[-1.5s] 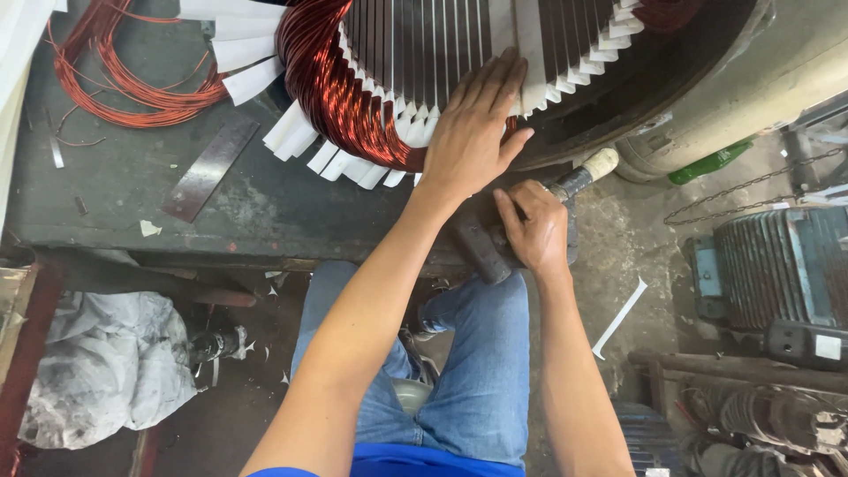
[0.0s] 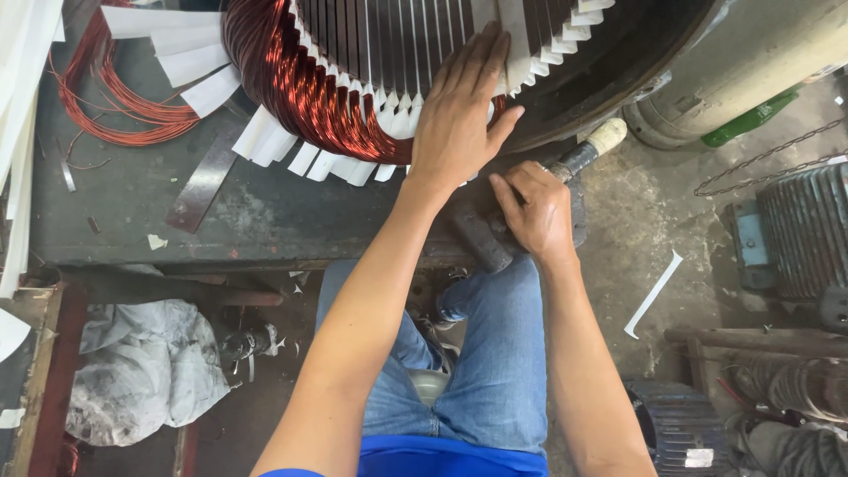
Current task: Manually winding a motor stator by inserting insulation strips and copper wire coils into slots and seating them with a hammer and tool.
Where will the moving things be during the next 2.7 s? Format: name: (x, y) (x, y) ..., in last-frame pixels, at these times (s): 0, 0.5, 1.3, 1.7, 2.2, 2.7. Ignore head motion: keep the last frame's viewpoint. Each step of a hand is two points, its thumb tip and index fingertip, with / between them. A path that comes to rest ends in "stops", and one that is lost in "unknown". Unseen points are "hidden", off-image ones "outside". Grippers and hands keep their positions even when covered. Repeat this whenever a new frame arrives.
left hand: (523, 105)/(505, 38) (524, 105)/(506, 38) (534, 113)/(507, 38) outside/(453, 9) (494, 44)/(476, 41) (481, 86)/(459, 80)
right hand: (494, 176)/(505, 191) (494, 176)/(505, 191) (496, 179)/(508, 193) (494, 177)/(505, 192) (517, 169)/(520, 183) (495, 138)/(495, 119)

